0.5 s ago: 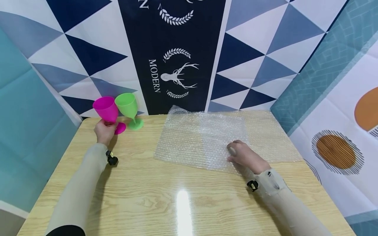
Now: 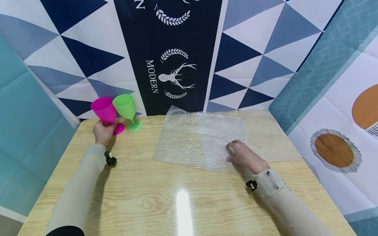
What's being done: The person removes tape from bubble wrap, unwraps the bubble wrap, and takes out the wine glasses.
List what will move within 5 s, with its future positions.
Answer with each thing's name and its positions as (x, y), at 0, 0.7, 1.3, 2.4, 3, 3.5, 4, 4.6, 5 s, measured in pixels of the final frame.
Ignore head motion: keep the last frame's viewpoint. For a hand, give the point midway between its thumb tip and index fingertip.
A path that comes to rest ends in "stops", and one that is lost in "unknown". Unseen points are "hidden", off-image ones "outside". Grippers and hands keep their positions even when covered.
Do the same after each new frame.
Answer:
left hand: (119, 122) (114, 128) (121, 137) (155, 143) (165, 149) stops
right hand: (232, 153) (232, 153) (232, 153) (233, 153) (233, 152) (235, 154) (249, 153) (258, 160) (255, 162)

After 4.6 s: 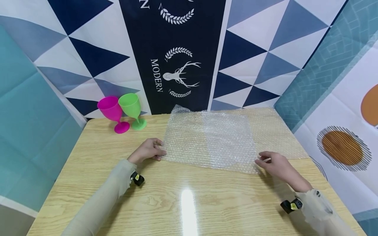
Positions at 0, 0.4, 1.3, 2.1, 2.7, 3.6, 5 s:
clear bubble wrap sheet: (209, 140) (209, 140) (210, 138) (220, 136) (218, 137) (233, 132) (251, 132)
left hand: (170, 149) (170, 148) (172, 149) (182, 150) (180, 145) (195, 143) (216, 146)
right hand: (263, 158) (260, 160) (262, 155) (272, 148) (270, 145) (285, 138) (301, 136)

